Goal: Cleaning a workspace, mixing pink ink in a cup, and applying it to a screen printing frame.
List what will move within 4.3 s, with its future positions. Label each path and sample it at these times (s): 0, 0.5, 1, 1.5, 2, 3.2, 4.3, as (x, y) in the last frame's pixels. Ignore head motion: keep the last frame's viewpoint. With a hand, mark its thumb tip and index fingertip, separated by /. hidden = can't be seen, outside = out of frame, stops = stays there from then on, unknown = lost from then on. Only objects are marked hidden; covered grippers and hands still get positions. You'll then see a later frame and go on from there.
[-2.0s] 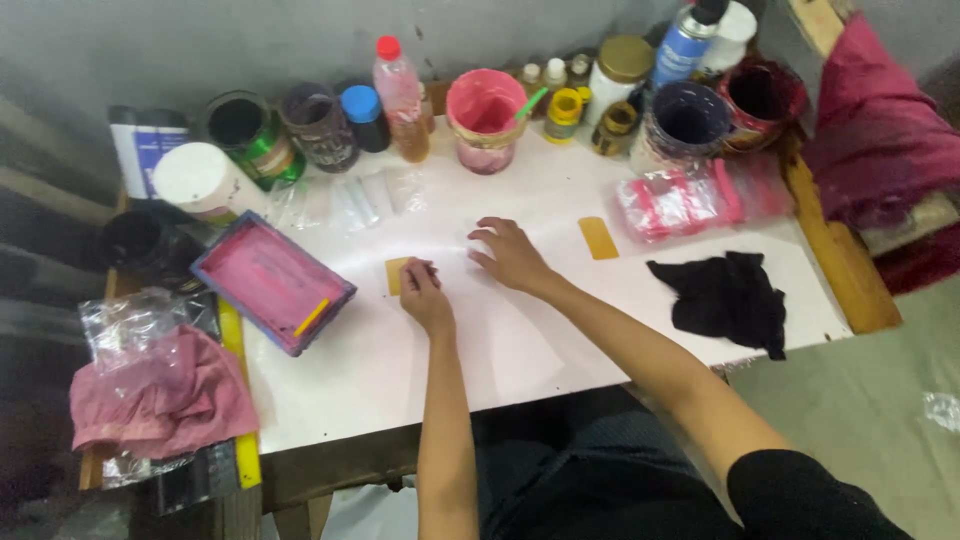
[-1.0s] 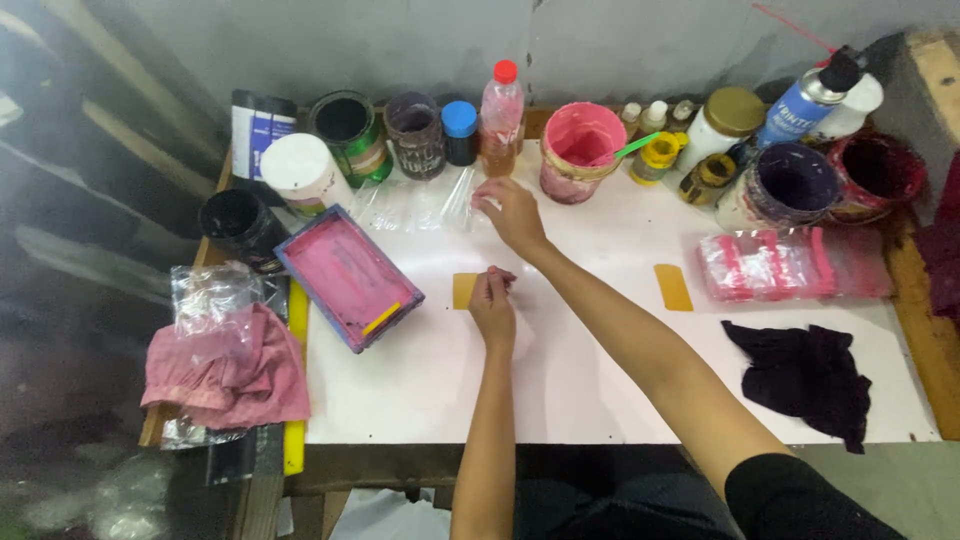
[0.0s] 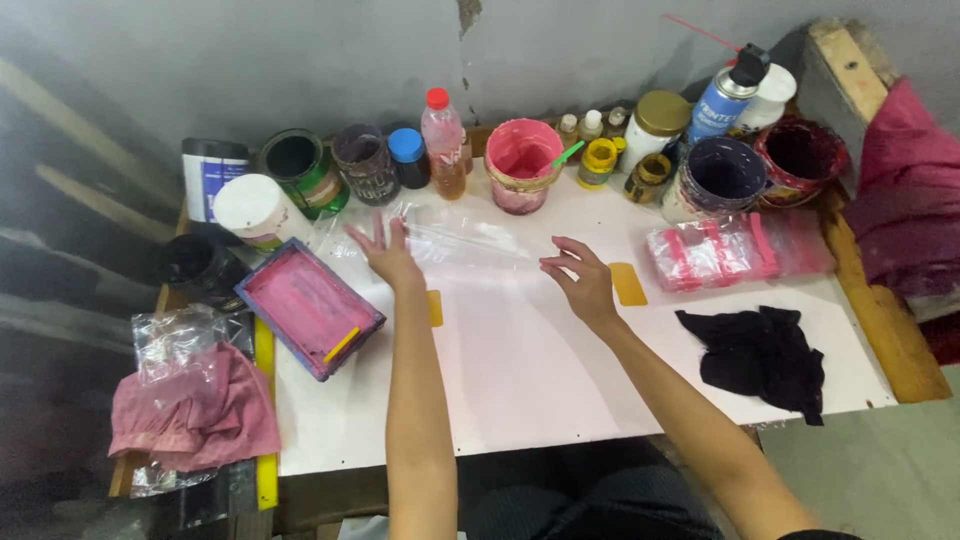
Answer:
clear plastic bag: (473, 243) (523, 281) (534, 284) (538, 295) (536, 292) stops
left hand: (396, 220)/(344, 229) (410, 235)/(400, 231) (466, 282)/(455, 278) (443, 308)/(463, 292) (468, 302)/(460, 306) (458, 302)/(464, 289) (459, 309)/(457, 291)
right hand: (544, 267)/(544, 262) (600, 289)/(598, 279) (610, 284)/(621, 262) (615, 296)/(604, 283) (608, 289)/(609, 282) (617, 282)/(608, 262) (608, 281)/(629, 260)

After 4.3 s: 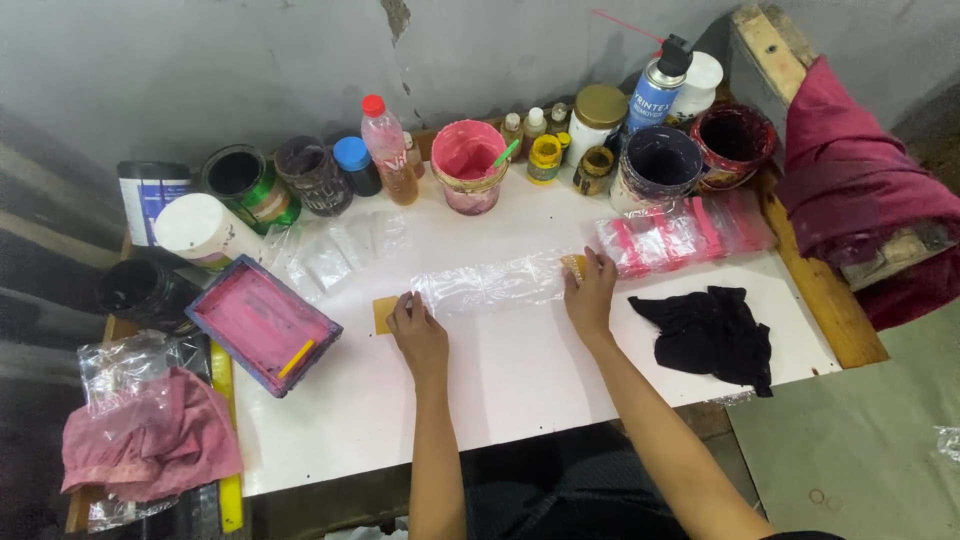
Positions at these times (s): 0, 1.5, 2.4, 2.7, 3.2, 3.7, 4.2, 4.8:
blue screen printing frame with pink ink: (262, 324) (262, 324) (250, 322) (283, 313) (526, 261) (555, 261) stops
small yellow squeegee: (295, 359) (295, 359) (295, 359) (295, 359) (295, 359) (295, 359) (295, 359) (573, 310)
left hand: (422, 312)/(419, 295) (408, 315)/(411, 290) (262, 383)/(240, 375) (303, 386)/(276, 376) (508, 323)/(491, 297) (537, 315)/(522, 288) (539, 318)/(525, 292) (572, 333)/(531, 265)
right hand: (567, 272)/(585, 250) (550, 268)/(563, 250) (315, 325)/(313, 312) (372, 336)/(359, 311) (577, 308)/(577, 286) (601, 307)/(603, 287) (603, 311)/(603, 290) (571, 324)/(561, 309)

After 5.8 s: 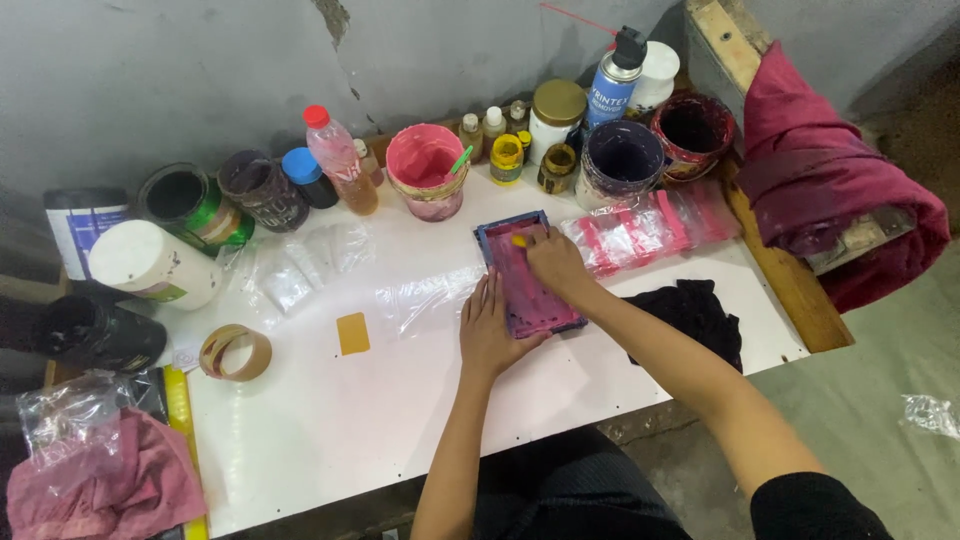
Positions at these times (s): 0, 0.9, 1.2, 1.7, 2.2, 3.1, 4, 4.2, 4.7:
small yellow squeegee: (522, 241) (537, 233) (526, 271) (527, 243) (542, 302) (538, 268) (519, 238) (517, 239) (525, 271)
right hand: (533, 245)/(533, 242) (539, 247)/(553, 250) (531, 273)/(536, 272) (531, 251)/(535, 252) (555, 307)/(543, 305) (544, 269)/(536, 267) (519, 244)/(515, 241) (518, 245)/(516, 242) (525, 272)/(522, 274)

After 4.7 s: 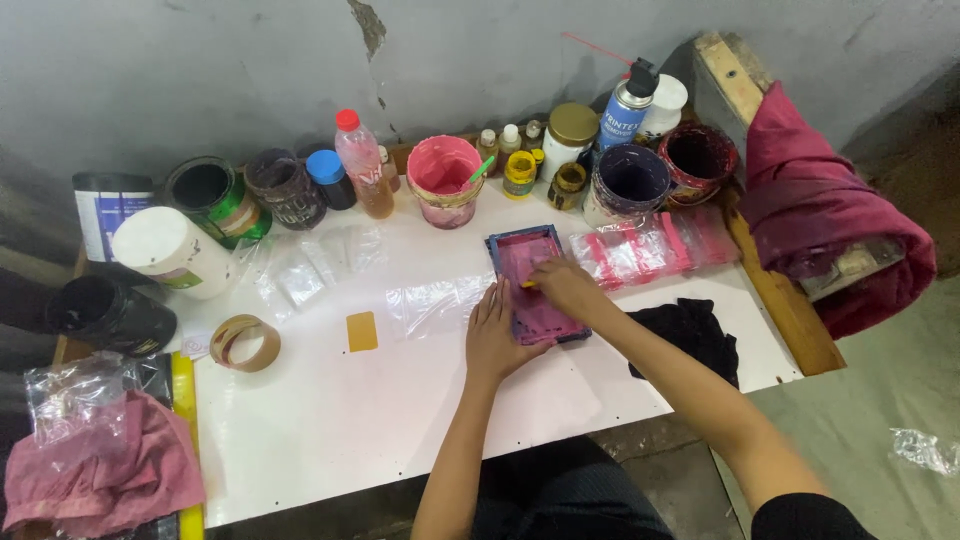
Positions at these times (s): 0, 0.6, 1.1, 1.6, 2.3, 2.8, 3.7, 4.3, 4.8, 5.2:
small yellow squeegee: (530, 283) (537, 287) (532, 315) (535, 261) (534, 294) (532, 308) (557, 314) (522, 242) (531, 274) (546, 315)
right hand: (533, 282)/(530, 284) (540, 290)/(535, 287) (537, 317)/(530, 316) (538, 267)/(530, 264) (550, 289)/(526, 286) (540, 297)/(520, 305) (561, 305)/(548, 310) (522, 243)/(519, 245) (536, 272)/(527, 272) (559, 316)/(544, 312)

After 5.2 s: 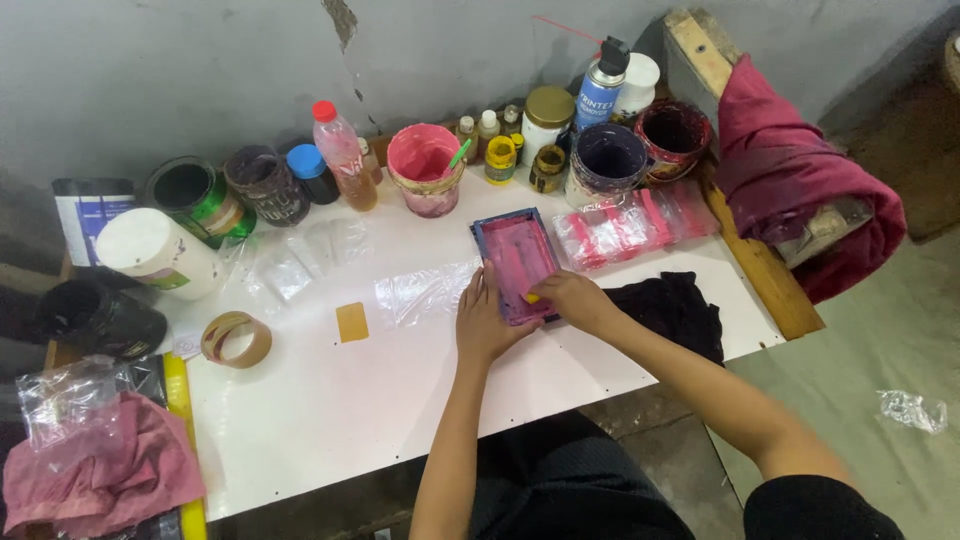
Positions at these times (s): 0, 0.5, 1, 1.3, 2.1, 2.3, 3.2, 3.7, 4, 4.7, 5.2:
small yellow squeegee: (534, 297) (510, 237) (520, 257) (529, 287) (518, 242) (515, 241) (504, 238) (518, 278) (528, 300) (513, 240) (536, 298)
right hand: (546, 297)/(532, 295) (508, 235)/(505, 236) (529, 259)/(526, 261) (538, 297)/(538, 296) (519, 250)/(529, 246) (512, 245)/(520, 245) (507, 240)/(504, 240) (524, 278)/(521, 278) (537, 301)/(532, 300) (516, 238)/(516, 243) (553, 297)/(540, 297)

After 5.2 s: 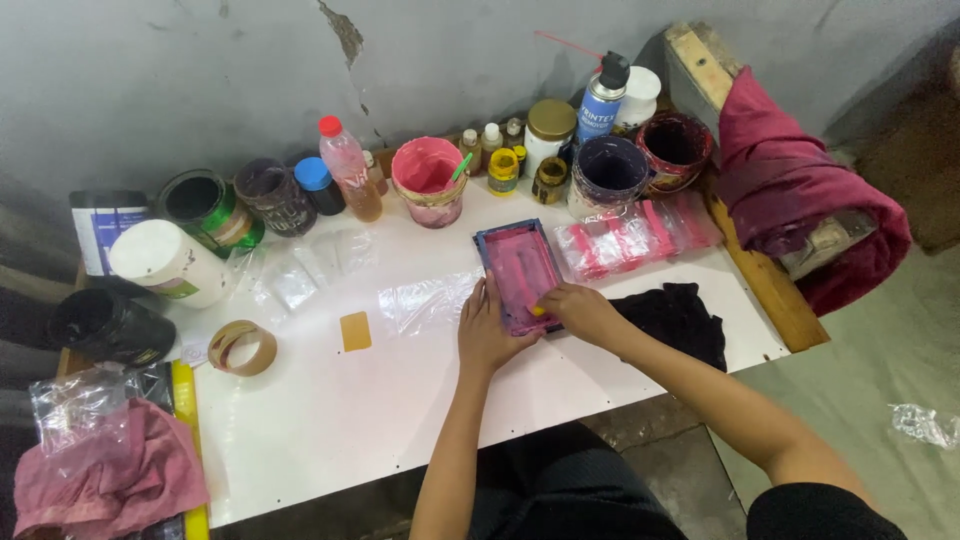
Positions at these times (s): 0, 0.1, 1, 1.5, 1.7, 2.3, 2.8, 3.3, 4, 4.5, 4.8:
small yellow squeegee: (538, 309) (538, 308) (534, 292) (506, 244) (513, 260) (529, 306) (513, 252) (536, 313) (522, 264) (533, 285) (520, 276)
left hand: (547, 335)/(489, 274) (549, 335)/(489, 273) (494, 278)/(482, 259) stops
right hand: (555, 308)/(542, 308) (555, 305)/(540, 305) (538, 300)/(536, 297) (506, 246)/(507, 244) (517, 260)/(513, 258) (541, 303)/(532, 307) (515, 251)/(511, 252) (547, 314)/(538, 313) (528, 262)/(523, 266) (537, 300)/(540, 300) (516, 278)/(529, 284)

